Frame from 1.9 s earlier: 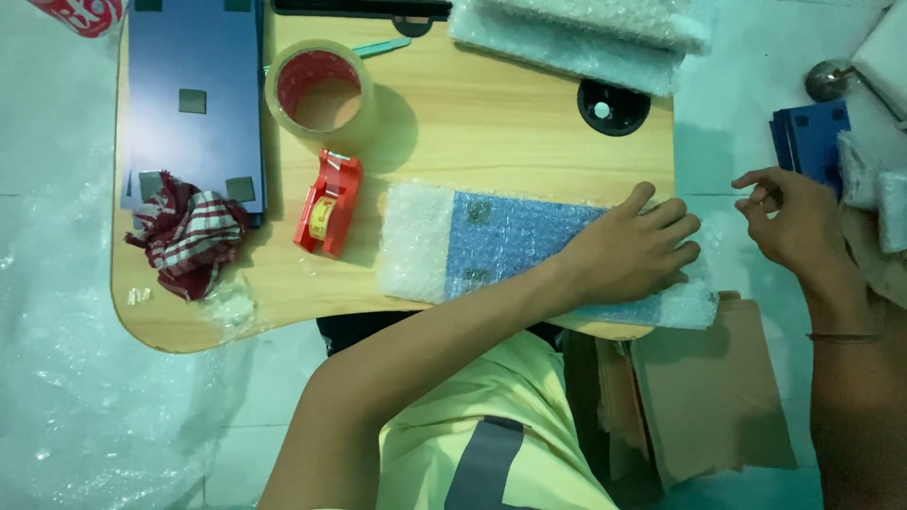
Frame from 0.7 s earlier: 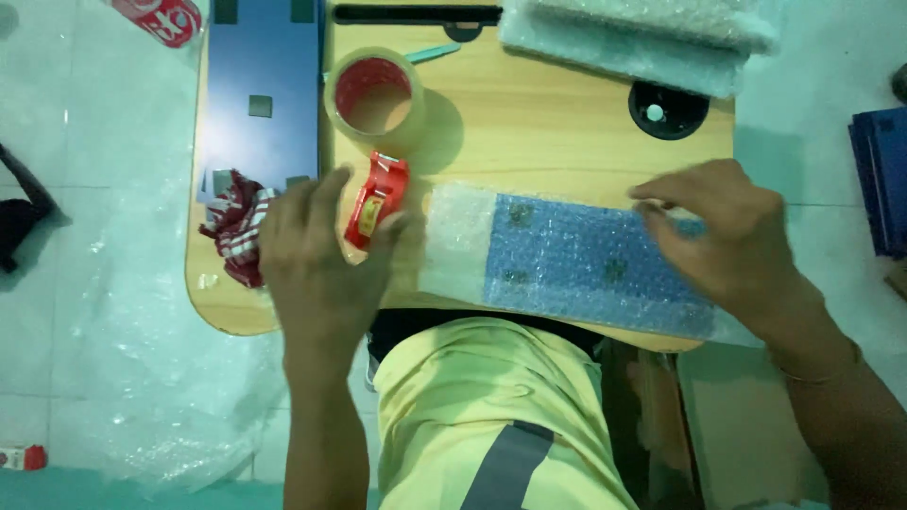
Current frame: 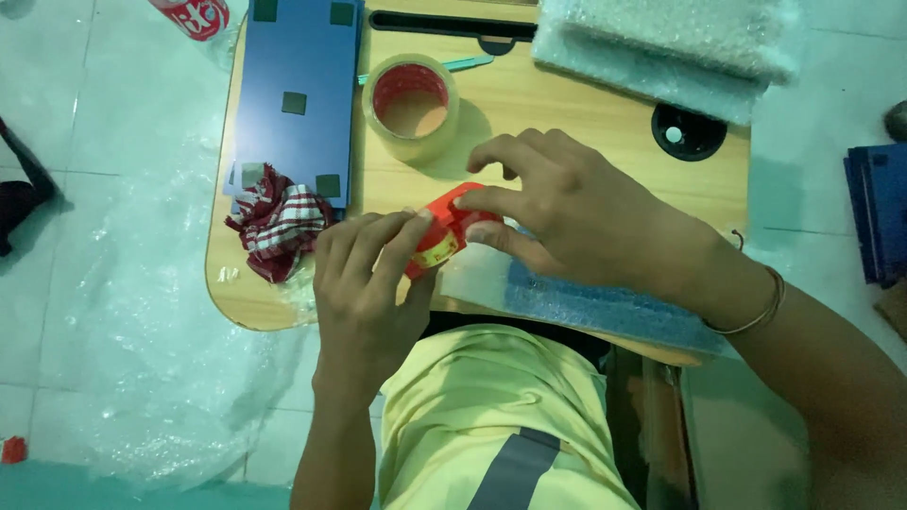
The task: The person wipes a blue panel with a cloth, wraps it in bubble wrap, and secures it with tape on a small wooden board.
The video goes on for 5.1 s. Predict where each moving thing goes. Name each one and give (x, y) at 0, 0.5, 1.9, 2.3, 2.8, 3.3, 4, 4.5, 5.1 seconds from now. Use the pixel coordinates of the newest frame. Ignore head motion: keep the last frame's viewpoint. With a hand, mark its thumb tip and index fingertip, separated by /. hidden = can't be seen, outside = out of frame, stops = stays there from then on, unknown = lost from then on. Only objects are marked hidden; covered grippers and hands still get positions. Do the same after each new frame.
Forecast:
red tape dispenser: (446, 229) (456, 241) (469, 244) (474, 243) (468, 242) (464, 244) (470, 239) (433, 224) (493, 208)
left hand: (426, 261)/(426, 216) (433, 269)/(438, 222) (444, 278)/(449, 227) (457, 260)/(458, 222) (457, 260)/(455, 221) (456, 262)/(453, 221) (465, 260)/(457, 221) (431, 254)/(407, 212) (507, 268)/(522, 243)
right hand: (477, 229)/(462, 198) (515, 258)/(540, 258) (541, 252)/(554, 248) (543, 244)/(549, 247) (545, 241)/(553, 246) (532, 251)/(547, 249) (537, 236)/(548, 240) (616, 217)/(596, 212) (584, 282)/(580, 257)

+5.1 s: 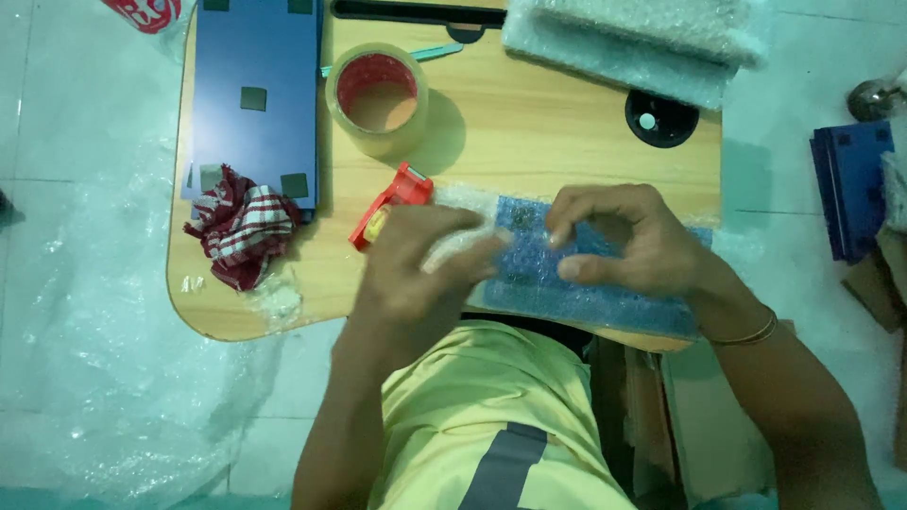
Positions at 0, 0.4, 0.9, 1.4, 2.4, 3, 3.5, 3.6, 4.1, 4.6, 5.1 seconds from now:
bubble-wrapped blue panel: (584, 258) (584, 258) (584, 258) (593, 283) (619, 275) (642, 275) (645, 275) (643, 277) (628, 290) (622, 277) (605, 280)
left hand: (488, 267)/(501, 242) (535, 297)/(549, 289) (462, 214)/(472, 219) (498, 226)/(508, 225) (504, 207)/(514, 202) (542, 224)/(538, 206) (546, 240)/(556, 230) (550, 245)/(556, 239) (552, 258)/(562, 233) (508, 276)/(535, 233) (536, 285)/(525, 222)
right hand: (566, 277)/(560, 252) (593, 301)/(564, 301) (576, 254)/(574, 214) (528, 249)/(557, 204) (558, 236)/(567, 211) (563, 253)/(571, 223) (565, 249)/(564, 223) (572, 251)/(562, 222) (580, 246)/(564, 220) (567, 233)/(567, 201) (553, 236)/(544, 210)

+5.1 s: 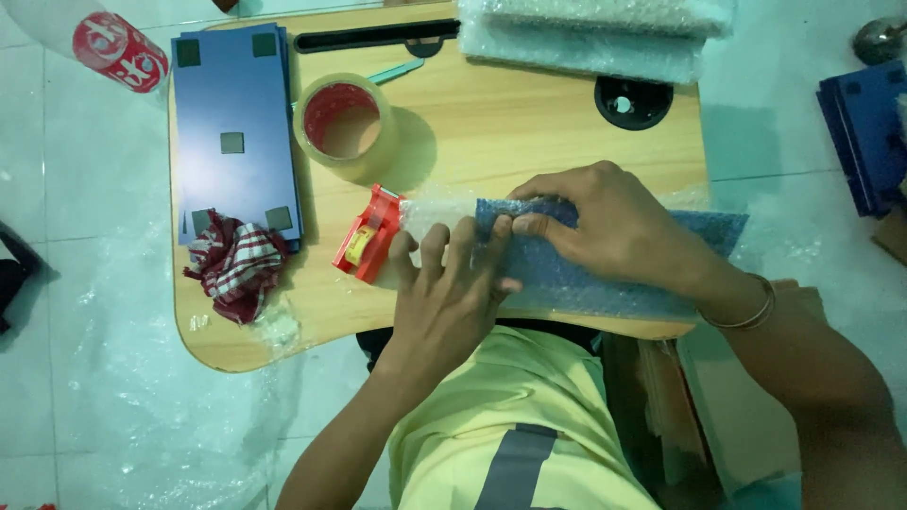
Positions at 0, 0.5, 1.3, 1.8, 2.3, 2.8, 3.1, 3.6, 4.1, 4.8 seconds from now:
red tape dispenser: (368, 234) (368, 234) (470, 275) (499, 258) (493, 265) (496, 271) (501, 274) (505, 289) (422, 250) (357, 236)
bubble-wrapped blue panel: (581, 261) (574, 257) (586, 239) stops
left hand: (520, 275)/(496, 214) (416, 266)/(387, 241) (436, 312)/(442, 264) (456, 288)/(484, 250) (451, 296)/(480, 253) (457, 307)/(477, 254) (462, 311)/(480, 260) (478, 297)/(492, 271) (411, 272)/(396, 230) (552, 364)/(578, 345)
right hand: (524, 224)/(513, 200) (512, 224)/(529, 187) (551, 271)/(525, 218) (510, 285)/(526, 267) (554, 292)/(560, 295) (558, 294)/(577, 292) (561, 292)/(582, 290) (566, 255)/(600, 275) (625, 268)/(605, 266) (635, 354)/(593, 352)

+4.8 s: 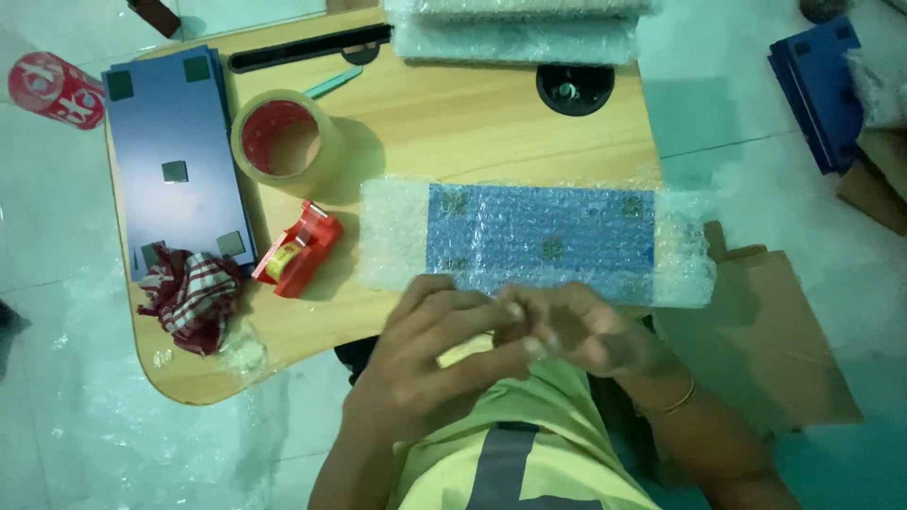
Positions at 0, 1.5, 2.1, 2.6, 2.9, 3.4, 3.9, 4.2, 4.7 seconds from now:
bubble-wrapped blue panel: (539, 242) (539, 258) (544, 281) (559, 284) (565, 280) (555, 284) (557, 260) (582, 277) (523, 311)
left hand: (513, 369)/(531, 349) (475, 253)/(482, 262) (555, 196)/(557, 182) (578, 243)/(578, 246) (587, 268)/(585, 253) (552, 308)/(565, 249) (477, 310)/(469, 276) (403, 333)/(372, 296) (396, 307)/(391, 280)
right hand: (585, 354)/(552, 352) (595, 238)/(626, 222) (617, 283)/(632, 250) (620, 280)/(638, 244) (624, 266)/(644, 238) (615, 262)/(636, 244) (632, 243)/(658, 217) (679, 284)/(703, 267) (653, 322)/(683, 298)

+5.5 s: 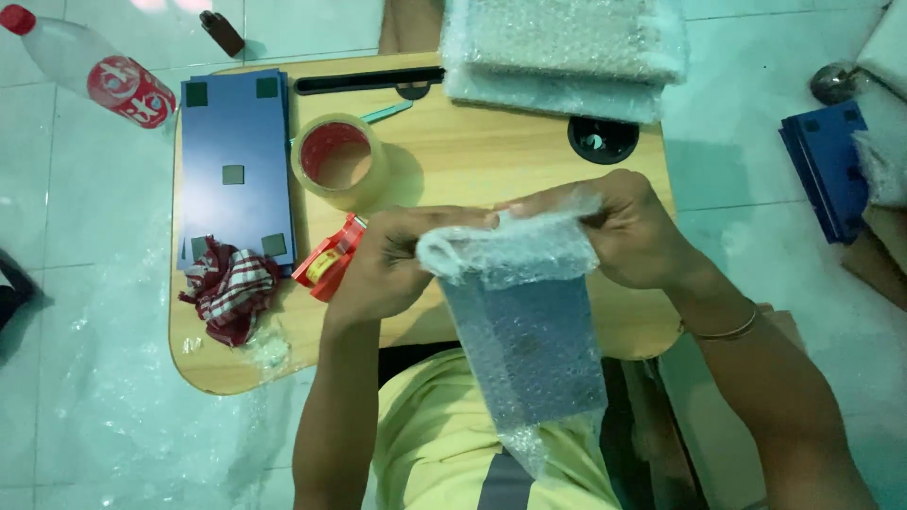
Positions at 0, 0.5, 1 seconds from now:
bubble-wrapped blue panel: (530, 333) (526, 329) (519, 309)
left hand: (467, 264)/(481, 237) (439, 252)/(488, 250) (420, 264)/(473, 253)
right hand: (545, 236)/(521, 208) (554, 239)/(528, 244) (542, 254)/(535, 248)

